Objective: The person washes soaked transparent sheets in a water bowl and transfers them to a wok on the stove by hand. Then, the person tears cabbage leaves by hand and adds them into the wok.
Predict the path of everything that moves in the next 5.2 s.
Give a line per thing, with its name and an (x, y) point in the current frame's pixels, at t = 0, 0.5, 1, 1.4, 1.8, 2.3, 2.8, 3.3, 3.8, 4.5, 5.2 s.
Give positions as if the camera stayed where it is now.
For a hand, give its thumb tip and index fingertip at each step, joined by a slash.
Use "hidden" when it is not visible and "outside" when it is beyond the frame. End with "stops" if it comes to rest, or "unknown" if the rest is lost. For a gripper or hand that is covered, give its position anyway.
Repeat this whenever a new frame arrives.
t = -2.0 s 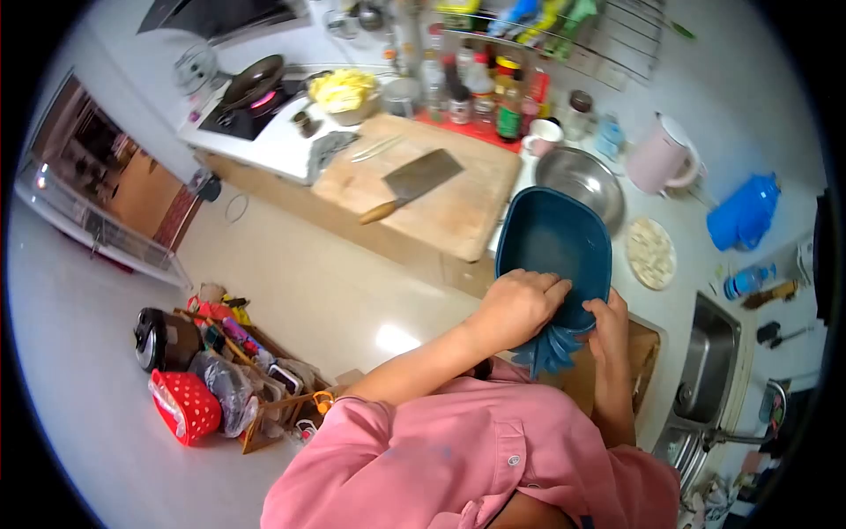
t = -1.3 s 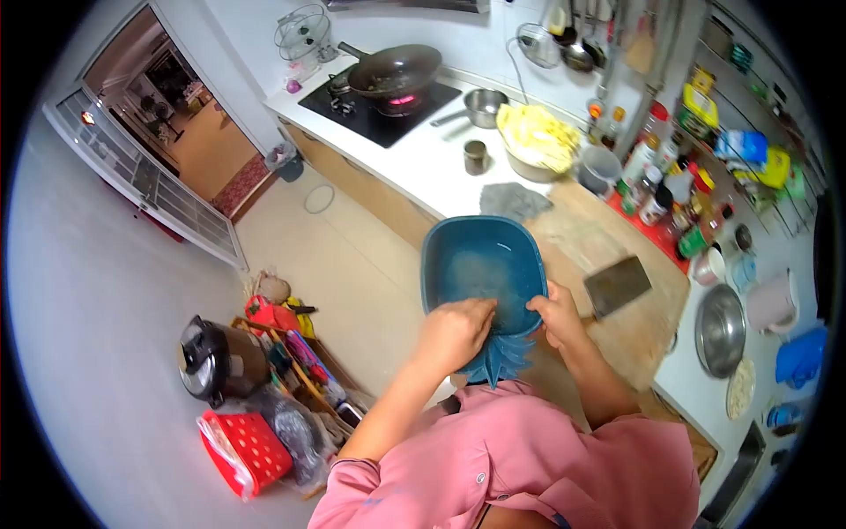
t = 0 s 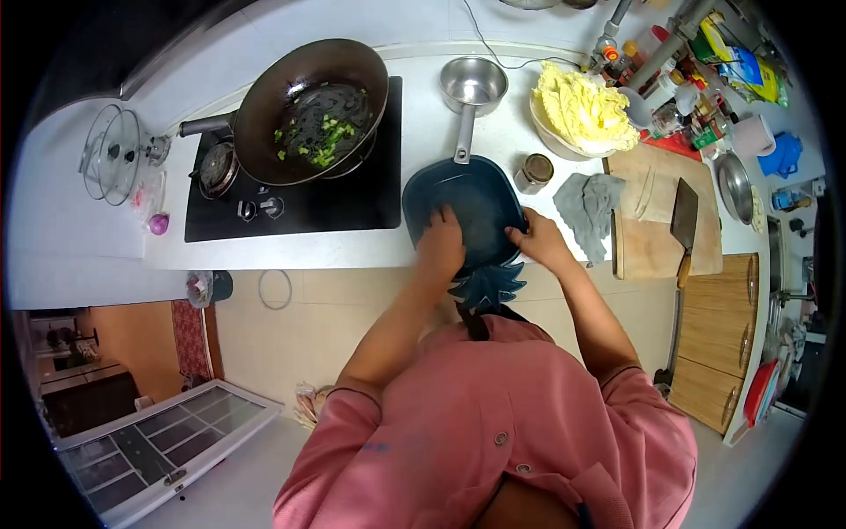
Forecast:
small handful of cabbage leaves: hidden hidden hidden hidden hidden hidden hidden hidden (597, 98) (508, 77) (328, 119)
left hand: (458, 246)/(446, 209) (457, 228)/(455, 219) (450, 223)/(455, 216) (448, 209)/(449, 206) (446, 213)/(447, 209) (460, 223)/(463, 215) (485, 217)/(486, 205) (477, 217)/(478, 208) (479, 216)/(480, 208) (457, 207)/(457, 197) (292, 114)/(281, 95)
right hand: (519, 230)/(518, 215) (473, 225)/(462, 204) (479, 209)/(470, 200) (480, 204)/(477, 198) (483, 223)/(474, 208) (484, 229)/(478, 214) (595, 106)/(622, 88) (584, 85)/(599, 88) (605, 91)/(609, 87) (508, 54)/(506, 50) (293, 60)/(302, 72)

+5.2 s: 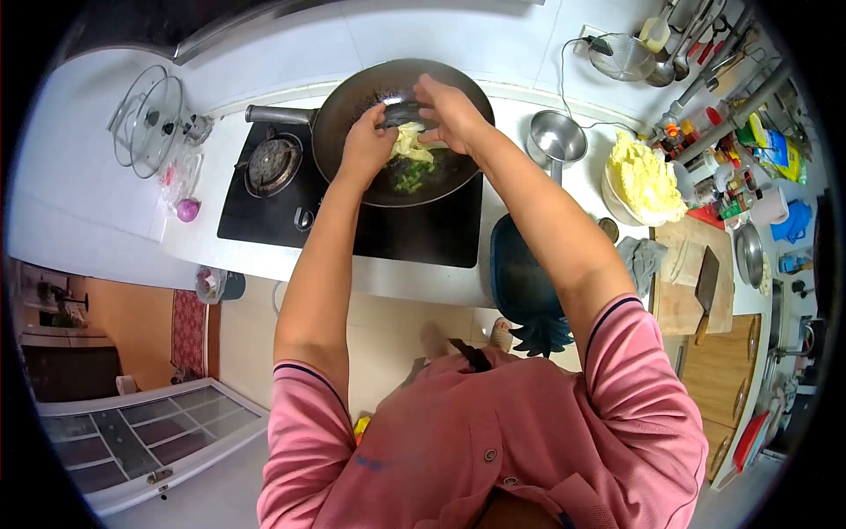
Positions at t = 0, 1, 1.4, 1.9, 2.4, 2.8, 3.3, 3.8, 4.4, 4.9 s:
bunch of cabbage leaves: hidden (659, 178) (650, 179) (656, 172) (656, 145) (470, 103) (436, 112) (425, 112) (403, 136) (423, 144)
small cabbage leaf: hidden hidden hidden hidden hidden hidden (365, 117) (356, 97) (355, 92) (371, 168)
left hand: (395, 131)/(382, 106) (627, 199)/(632, 178) (621, 200)/(626, 183) (618, 204)/(626, 191) (625, 190)/(615, 170) (458, 129)/(456, 122) (362, 131)/(352, 125) (358, 115)/(350, 107) (349, 112)/(342, 108) (365, 126)/(367, 118)
right hand: (423, 76)/(416, 89) (645, 191)/(667, 158) (637, 184)/(649, 157) (655, 172)/(663, 155) (667, 133)/(670, 122) (483, 80)/(483, 72) (441, 88)/(444, 87) (422, 96)/(428, 89) (414, 116)/(404, 110) (428, 86)/(425, 96)

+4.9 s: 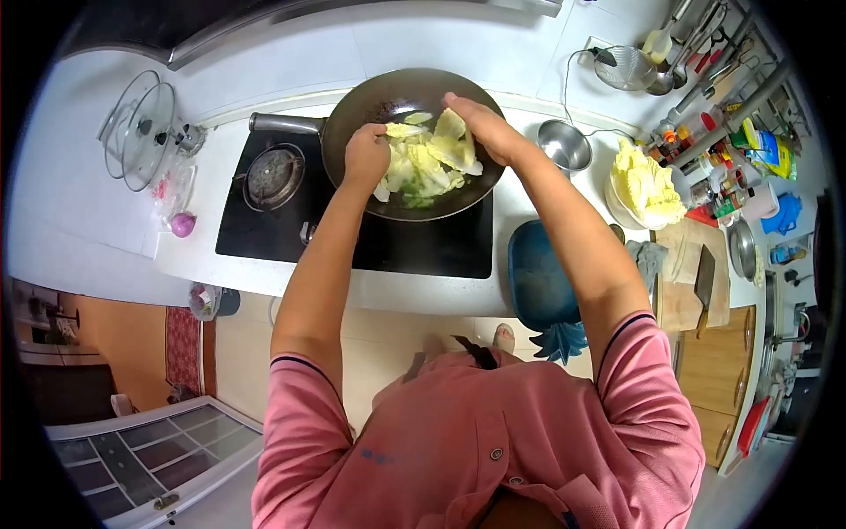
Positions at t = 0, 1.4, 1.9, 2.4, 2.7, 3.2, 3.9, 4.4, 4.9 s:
round translucent sheet: hidden (544, 291) (518, 221) (383, 167) hidden hidden hidden hidden hidden
round translucent sheet: hidden hidden hidden (538, 289) (537, 289) (468, 154) hidden hidden hidden
left hand: (379, 137)/(380, 129) (537, 290)/(539, 287) (517, 223)/(516, 208) (376, 154)/(378, 150) (396, 143)/(396, 137) (439, 239)/(442, 229) (537, 295)/(546, 274) (535, 275)/(539, 263) (552, 271)/(553, 257)
right hand: (451, 97)/(443, 106) (554, 300)/(549, 280) (548, 309)/(545, 280) (536, 307)/(543, 280) (539, 300)/(544, 289) (480, 149)/(481, 142) (553, 286)/(557, 254) (548, 287)/(551, 268) (567, 273)/(565, 272)

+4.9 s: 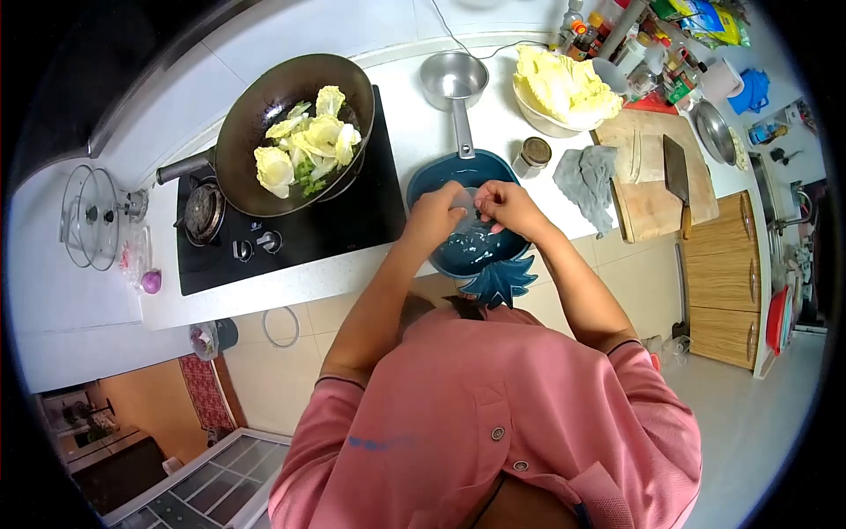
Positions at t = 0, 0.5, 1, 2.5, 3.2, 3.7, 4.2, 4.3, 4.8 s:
round translucent sheet: (465, 212) (465, 200) (475, 213) (275, 93) hidden hidden hidden hidden hidden
round translucent sheet: (472, 206) (486, 189) (489, 188) (333, 122) (466, 204) (308, 169) (286, 192) (287, 184) (314, 97)
round translucent sheet: hidden hidden hidden hidden hidden hidden hidden (286, 195) (231, 183)
left hand: (462, 210)/(459, 195) (464, 199)/(461, 191) (467, 211)/(463, 204) (272, 103)/(274, 101) (284, 113)/(285, 107) (302, 171)/(300, 151) (291, 203)/(276, 181) (287, 200)/(270, 186) (219, 188)/(223, 183)
right hand: (482, 207)/(479, 207) (490, 198)/(491, 196) (485, 197)/(488, 201) (329, 101)/(328, 107) (478, 186)/(469, 185) (308, 143)/(303, 147) (292, 153)/(279, 178) (293, 159)/(283, 176) (314, 86)/(320, 85)

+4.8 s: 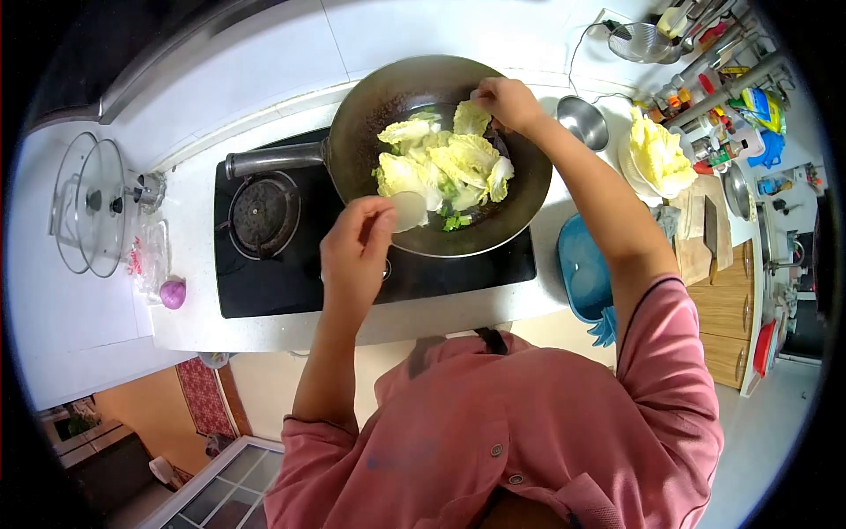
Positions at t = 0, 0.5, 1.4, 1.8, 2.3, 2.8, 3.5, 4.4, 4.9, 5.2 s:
round translucent sheet: (407, 210) (382, 190) (433, 142) hidden hidden hidden hidden hidden hidden hidden
round translucent sheet: hidden hidden hidden hidden hidden (588, 261) (612, 265) (618, 262) (460, 151) (443, 159)
round translucent sheet: hidden hidden hidden hidden hidden (594, 260) (622, 269) (622, 266) (623, 272) (620, 274)
left hand: (386, 214)/(386, 206) (367, 194)/(365, 184) (429, 141)/(425, 142) (431, 131)/(428, 132) (577, 264)/(591, 246) (581, 257)/(579, 247) (614, 257)/(609, 248) (611, 260)/(624, 250) (451, 141)/(452, 131) (437, 156)/(438, 151)
right hand: (479, 101)/(481, 101) (480, 102)/(480, 92) (619, 240)/(616, 234) (617, 259)/(619, 248) (595, 292)/(597, 246) (594, 274)/(592, 256) (626, 265)/(621, 253) (624, 271)/(626, 253) (627, 275)/(629, 257) (624, 277)/(625, 260)

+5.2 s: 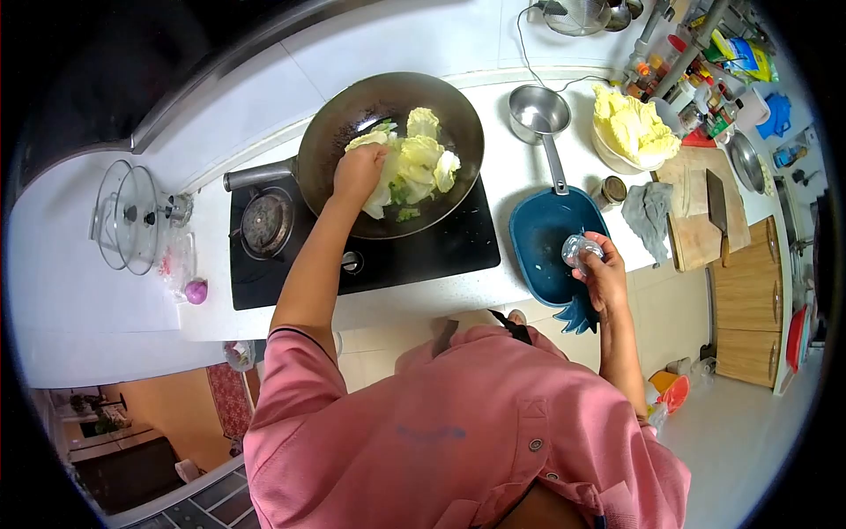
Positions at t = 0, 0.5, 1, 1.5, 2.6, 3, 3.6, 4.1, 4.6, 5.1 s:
bunch of large cabbage leaves: hidden hidden (660, 133) (643, 128) (488, 111) (421, 118) (453, 117) (389, 120) (384, 102) (411, 107)
large cabbage leaf: hidden hidden hidden hidden hidden (367, 124) (388, 126) (384, 128) (380, 130) (376, 133)
round translucent sheet: (580, 251) (565, 260) hidden hidden hidden hidden hidden hidden hidden hidden
left hand: (380, 158)/(383, 154) (528, 221)/(532, 212) (571, 236)/(576, 224) (563, 248)/(566, 236) (468, 163)/(441, 108) (365, 138)/(373, 136) (368, 129)/(362, 128) (389, 144)/(391, 132) (379, 146)/(380, 142) (350, 122)/(337, 104)
right hand: (585, 253)/(587, 236) (572, 266)/(572, 245) (623, 202)/(625, 190) (617, 144)/(631, 133) (490, 106)/(475, 95) (430, 115)/(429, 98) (457, 116)/(454, 102) (386, 122)/(388, 105) (389, 114)/(395, 86) (409, 105)/(420, 83)

